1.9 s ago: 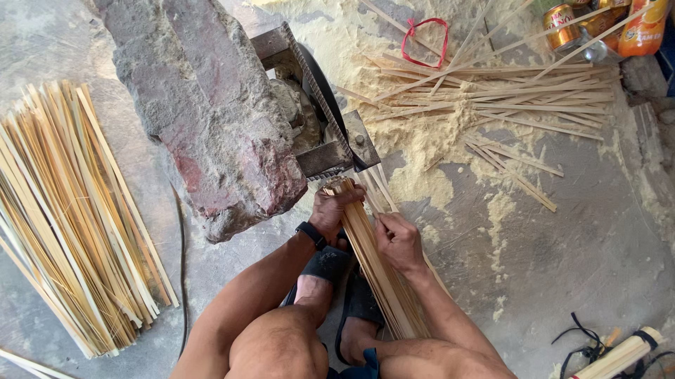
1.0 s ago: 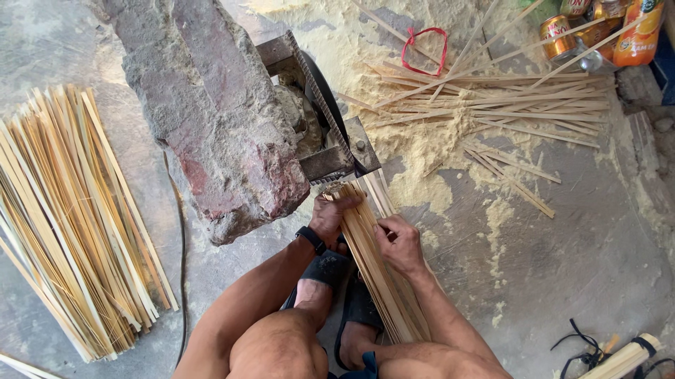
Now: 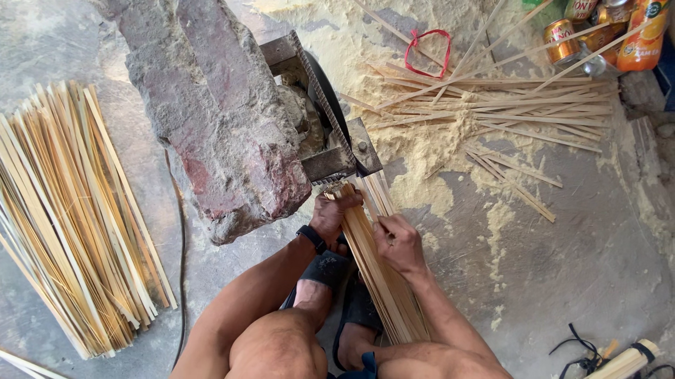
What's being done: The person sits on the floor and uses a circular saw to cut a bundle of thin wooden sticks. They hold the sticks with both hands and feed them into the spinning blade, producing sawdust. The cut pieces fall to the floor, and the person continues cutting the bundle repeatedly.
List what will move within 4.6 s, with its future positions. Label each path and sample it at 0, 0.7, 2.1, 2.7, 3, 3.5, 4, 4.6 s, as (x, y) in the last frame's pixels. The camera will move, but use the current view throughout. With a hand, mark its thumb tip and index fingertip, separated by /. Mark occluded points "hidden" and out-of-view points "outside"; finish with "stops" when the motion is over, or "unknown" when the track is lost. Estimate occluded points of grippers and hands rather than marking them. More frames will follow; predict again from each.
right hand: (376, 223)/(376, 220) (390, 213)/(394, 202) (369, 191)/(368, 190) (378, 231)/(379, 224) (385, 215)/(384, 209) (371, 189)/(371, 187) (375, 231)/(375, 230) (380, 202)/(375, 195)

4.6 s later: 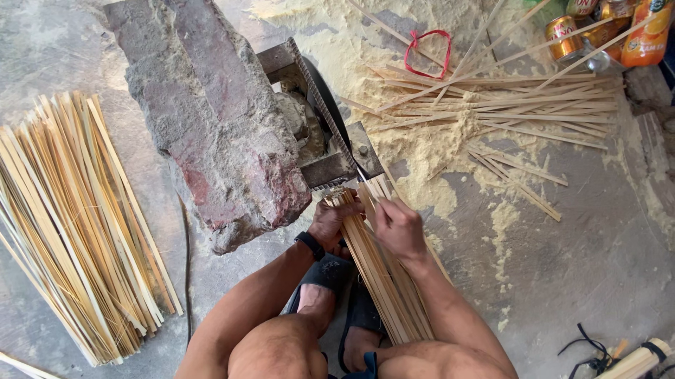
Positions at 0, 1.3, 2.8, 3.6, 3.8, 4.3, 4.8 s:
left hand: (359, 207)/(358, 196) (323, 229)/(324, 218) (353, 212)/(352, 195) (360, 210)/(361, 206) stops
right hand: (381, 207)/(376, 201) (371, 195)/(370, 192) (398, 224)/(399, 224) (387, 240)/(393, 230) (376, 233)/(376, 233) (370, 193)/(370, 191) (386, 220)/(384, 217)

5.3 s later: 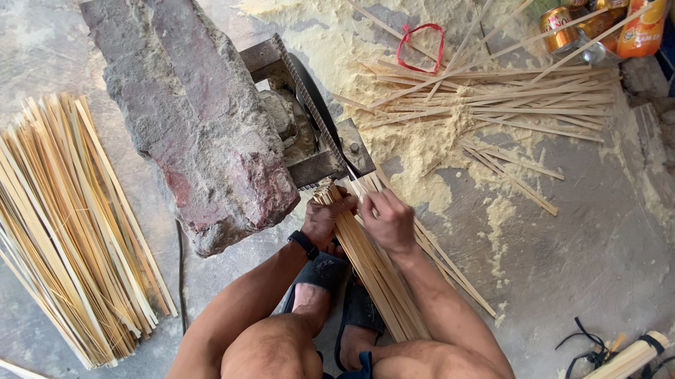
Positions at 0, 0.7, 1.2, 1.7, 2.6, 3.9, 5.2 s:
right hand: (367, 197)/(367, 198) (362, 192)/(362, 188) (375, 228)/(371, 226) (363, 190)/(362, 190) (369, 231)/(370, 222) (370, 202)/(369, 194) (381, 213)/(380, 207)

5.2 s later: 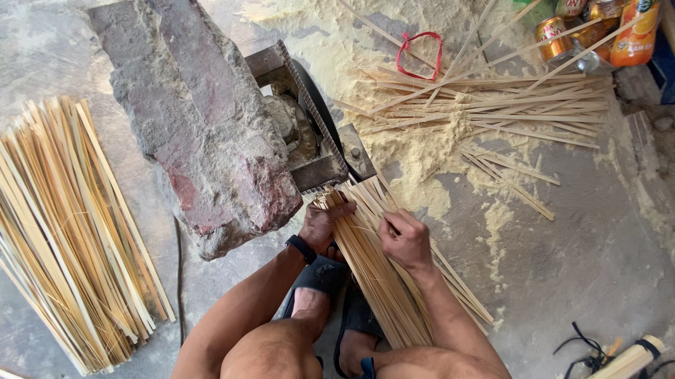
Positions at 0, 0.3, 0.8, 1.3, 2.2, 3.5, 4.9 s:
right hand: (382, 218)/(382, 213) (371, 237)/(373, 234) (383, 222)/(380, 222) (365, 197)/(364, 196) (364, 198)/(363, 196) (376, 234)/(380, 224) (363, 199)/(362, 194)

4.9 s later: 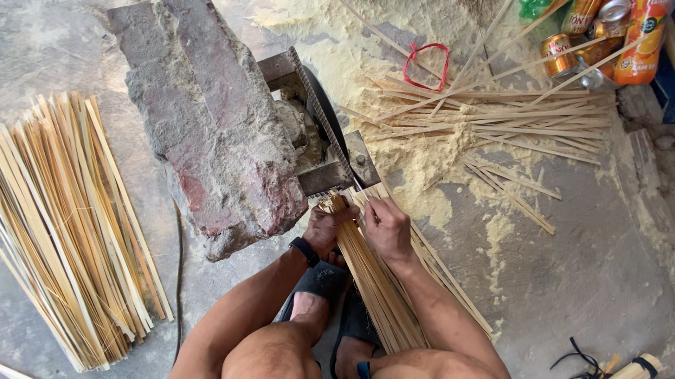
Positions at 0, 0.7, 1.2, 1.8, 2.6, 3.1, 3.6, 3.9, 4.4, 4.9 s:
right hand: (368, 206)/(367, 202) (378, 219)/(378, 211) (384, 231)/(389, 220) (375, 218)/(374, 211) (379, 227)/(378, 220) (380, 222)/(379, 218) (395, 247)/(393, 236) (376, 221)/(375, 212) (387, 244)/(391, 230) (377, 227)/(378, 218)

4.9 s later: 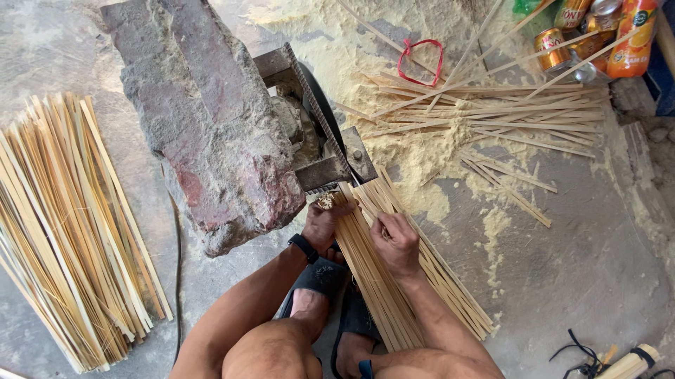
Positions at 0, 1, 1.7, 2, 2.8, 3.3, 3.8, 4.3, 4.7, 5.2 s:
right hand: (376, 221)/(377, 212) (376, 214)/(375, 208) (377, 232)/(376, 228) (368, 205)/(368, 198) (394, 237)/(394, 233) (379, 217)/(378, 210) (378, 215)/(377, 211) (389, 221)/(388, 222) (378, 214)/(377, 206) (384, 223)/(387, 213)

